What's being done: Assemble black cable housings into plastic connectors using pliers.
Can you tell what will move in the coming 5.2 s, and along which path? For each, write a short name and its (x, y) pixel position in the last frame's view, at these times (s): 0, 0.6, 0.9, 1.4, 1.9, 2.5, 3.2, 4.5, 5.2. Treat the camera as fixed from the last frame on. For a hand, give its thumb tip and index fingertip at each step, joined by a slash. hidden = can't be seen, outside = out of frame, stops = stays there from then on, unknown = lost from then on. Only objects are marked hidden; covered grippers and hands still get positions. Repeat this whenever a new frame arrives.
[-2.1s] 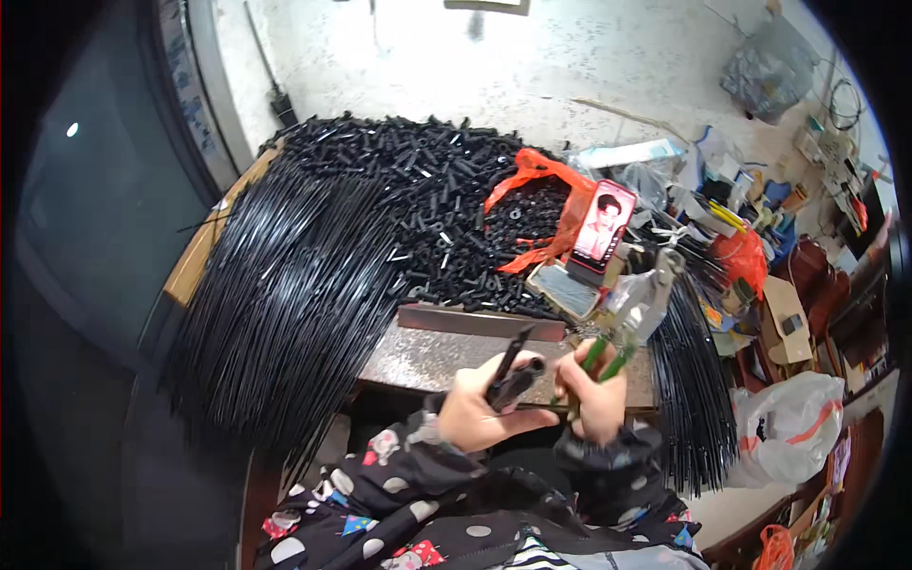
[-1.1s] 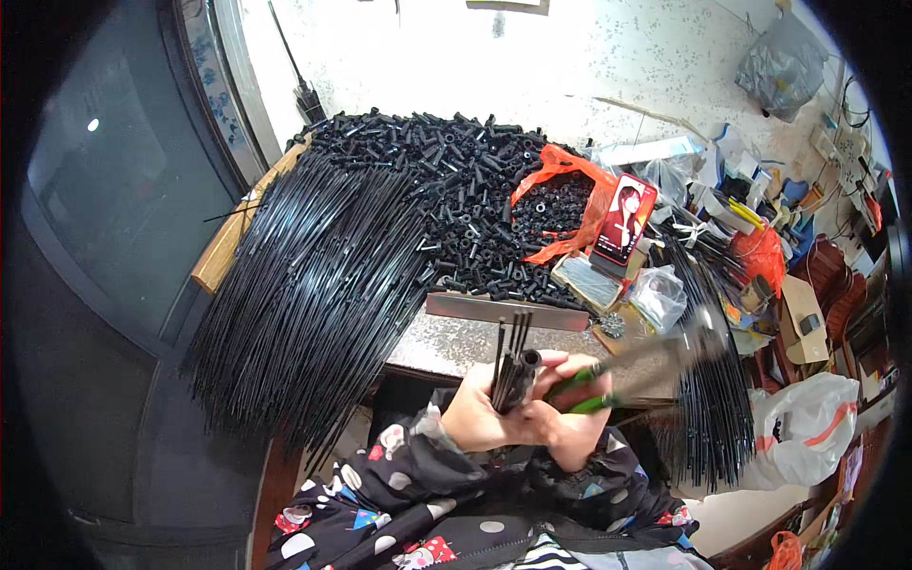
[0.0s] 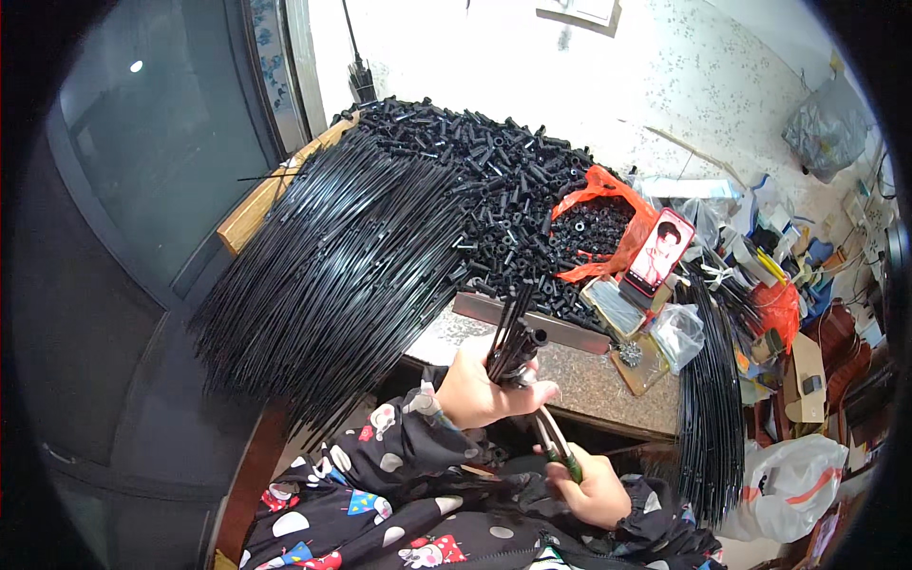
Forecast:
green-handled pliers: (550, 430) (549, 414) (590, 386) (605, 378) stops
black rod bundle with tubular connector: (513, 346) (490, 334) (437, 346) (549, 411) (546, 442) (591, 376) (581, 371) (543, 428) (564, 409)
small black plastic ring cap: hidden hidden hidden hidden hidden hidden hidden (561, 399) (582, 385)
left hand: (549, 389)/(528, 373) (546, 381)/(534, 345) (484, 377)/(463, 371) (372, 336)/(402, 358) (501, 446)/(487, 439) (564, 322)/(565, 316) (563, 302)/(575, 292) (541, 406)/(558, 388) (560, 389)/(561, 375)
right hand: (554, 469)/(546, 446) (548, 452)/(546, 419) (591, 408)/(610, 404) (705, 420)/(695, 374) (601, 429)/(597, 417) (623, 363)/(616, 360) (612, 352)/(607, 348) (568, 408)/(553, 384) (582, 397)/(581, 371)

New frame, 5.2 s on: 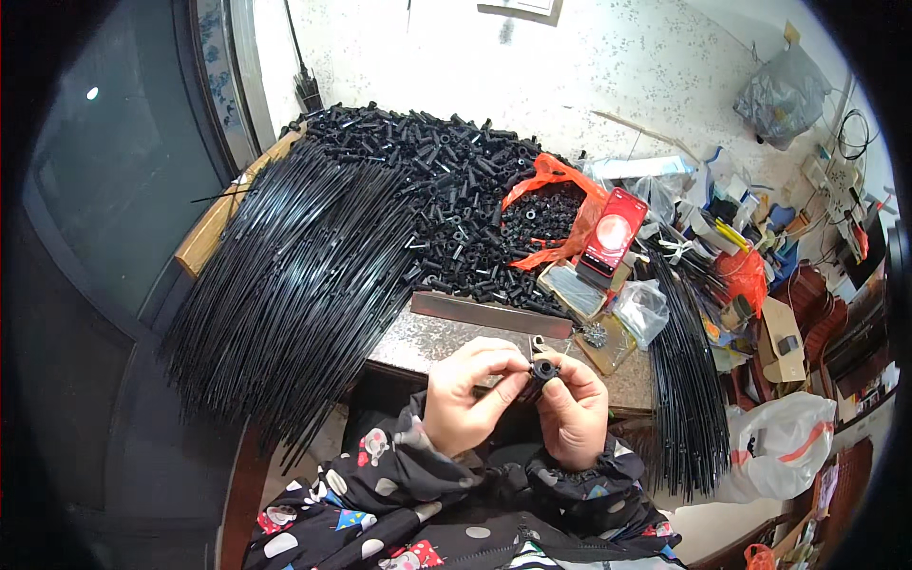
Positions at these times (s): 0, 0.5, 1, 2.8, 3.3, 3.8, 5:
green-handled pliers: (544, 349) (544, 349) (544, 349) (496, 436) (494, 419) (510, 431) (565, 332)
black rod bundle with tubular connector: (527, 396) (501, 442) (497, 422) (453, 376) (451, 362) (463, 377) (457, 356)
small black plastic ring cap: (543, 370) (512, 409) (495, 385) (449, 357) (448, 345) (460, 359) (454, 350)
left hand: (520, 377)/(520, 363) (518, 414)/(531, 401) (491, 399)/(511, 388) (473, 349)/(493, 331) (499, 358)/(492, 324) (516, 424)/(499, 341) (508, 355)/(491, 326)
right hand: (545, 383)/(541, 357) (510, 418)/(524, 374) (519, 420)/(541, 388) (504, 495)/(478, 469) (507, 475)/(499, 444) (518, 484)/(504, 451) (564, 375)/(568, 366)

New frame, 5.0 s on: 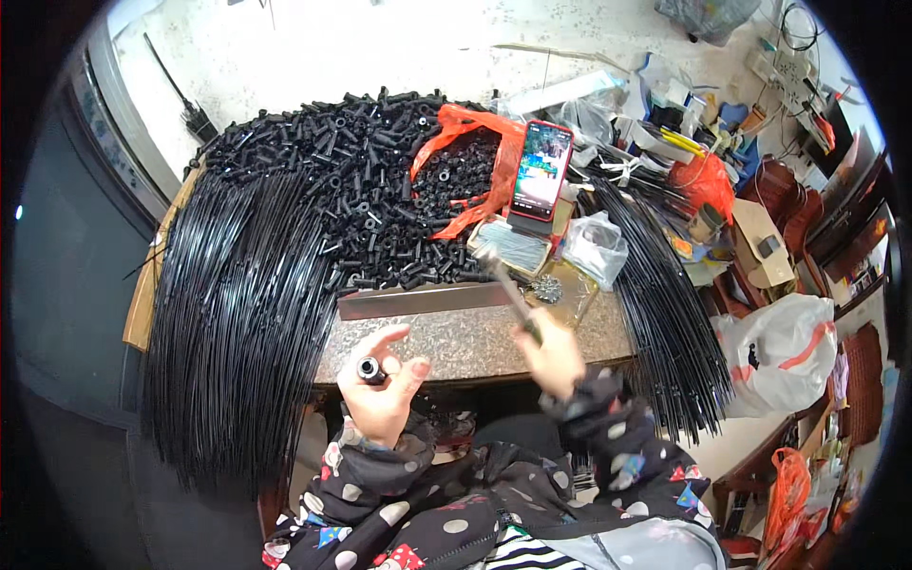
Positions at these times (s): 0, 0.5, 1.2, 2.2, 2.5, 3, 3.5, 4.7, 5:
green-handled pliers: (510, 296) (514, 291) (613, 298) (542, 335) (563, 355) (529, 339) (454, 449) (444, 445) (454, 366)
black rod bundle with tubular connector: (375, 375) (383, 372) (493, 432) (437, 418) (436, 413) (428, 429) (371, 405) (359, 416) (338, 393)
small black plastic ring cap: (369, 369) (380, 368) (492, 428) (435, 412) (431, 406) (424, 426) (365, 395) (354, 411) (335, 389)
left hand: (430, 359)/(405, 330) (435, 360)/(411, 329) (540, 448)/(499, 353) (494, 426)/(454, 352) (490, 423)/(430, 340) (475, 452)/(457, 364) (433, 419)/(407, 362) (411, 408)/(390, 374) (370, 375)/(357, 324)
right hand: (519, 346)/(522, 335) (551, 304)/(543, 289) (534, 335)/(549, 326) (461, 414)/(474, 392) (459, 410)/(473, 394) (445, 423)/(465, 385) (486, 478)/(451, 441) (459, 472)/(440, 431) (481, 406)/(482, 375)

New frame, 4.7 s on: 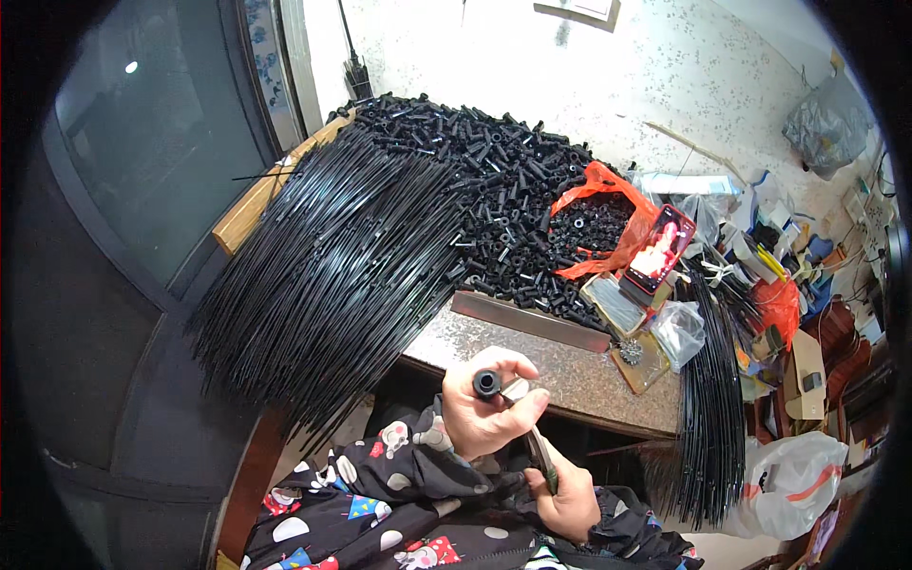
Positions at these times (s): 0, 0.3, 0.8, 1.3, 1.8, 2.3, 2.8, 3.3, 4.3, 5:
green-handled pliers: (537, 442) (555, 381) (567, 378) (616, 395) stops
black rod bundle with tubular connector: (489, 389) (477, 364) (403, 320) (769, 364) (721, 388) hidden hidden hidden hidden hidden
bunch of thin black rods: hidden hidden hidden hidden hidden hidden hidden (345, 242) (455, 102) (539, 222)
small black plastic ring cap: (486, 383) (476, 359) hidden hidden hidden hidden hidden hidden hidden hidden
left hand: (542, 396)/(532, 363) (516, 358)/(516, 312) (375, 302)/(445, 251) (524, 324)/(518, 302) (518, 326)/(510, 304) (367, 270)/(362, 257) (365, 253)/(356, 242) (359, 256)/(348, 251) (461, 124)/(457, 126) (584, 249)/(586, 244)
right hand: (527, 474)/(532, 431) (561, 424)/(570, 399) (551, 419)/(574, 386) (758, 399)/(770, 384) (718, 414)/(733, 402) (709, 408)/(724, 383) (561, 388)/(555, 369) (589, 394)/(584, 373) (582, 395)/(579, 370) (517, 390)/(571, 330)

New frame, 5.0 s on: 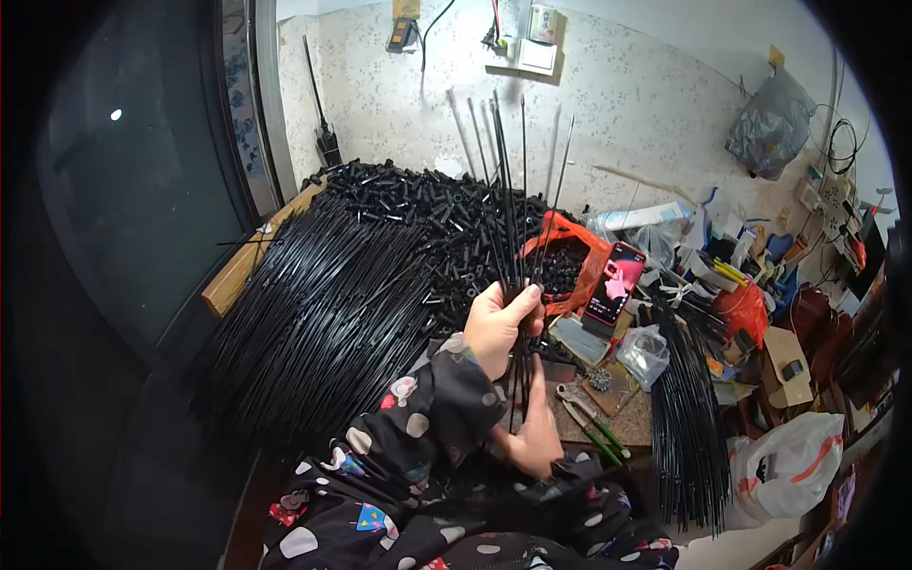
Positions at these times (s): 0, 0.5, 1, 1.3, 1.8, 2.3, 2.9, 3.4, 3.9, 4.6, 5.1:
bunch of thin black rods: (516, 278) (533, 310) (577, 304) (520, 294) (527, 297) (524, 320) (522, 311) (535, 360) (513, 397) (512, 414) (515, 383)
left hand: (554, 297)/(556, 293) (539, 337)/(548, 340) (446, 297)/(466, 305) (528, 309)/(537, 312) (538, 314)/(548, 307) (533, 372)/(534, 382) (512, 309)/(529, 319) (543, 378)/(549, 369) (518, 431)/(526, 415) (500, 452)/(532, 446) (514, 449)/(539, 435)
right hand: (508, 421)/(551, 366) (540, 409)/(531, 411) (571, 366)/(565, 369) (521, 400)/(532, 378) (527, 418)/(516, 413) (535, 402)/(523, 402) (523, 405)/(514, 397) (539, 410)/(520, 402) (583, 325)/(549, 326) (561, 336)/(551, 328) (526, 425)/(507, 419)

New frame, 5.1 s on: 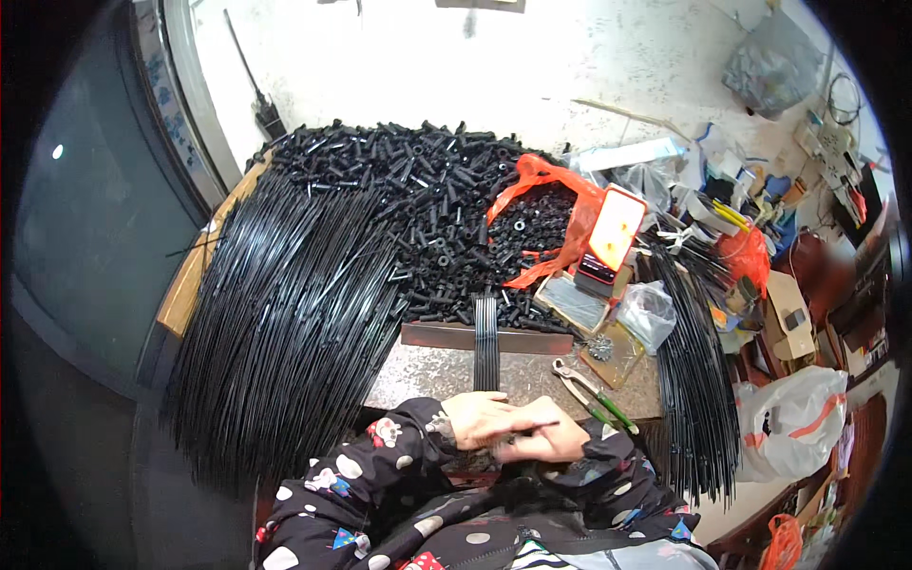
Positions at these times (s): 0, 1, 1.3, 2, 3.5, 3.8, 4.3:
bunch of thin black rods: (486, 370) (490, 373) (490, 361) (487, 382) (468, 428) (469, 425) (479, 395)
left hand: (497, 438)/(523, 418) (513, 435)/(533, 417) (521, 400)/(533, 384) (523, 419)/(535, 403) (472, 453)/(488, 397) (472, 460)/(481, 397) (483, 463)/(481, 394)
right hand: (504, 436)/(481, 427) (572, 312)/(574, 308) (570, 322)/(564, 308) (568, 434)/(555, 405) (557, 333)/(552, 325) (576, 309)/(577, 302) (565, 297)/(564, 291)

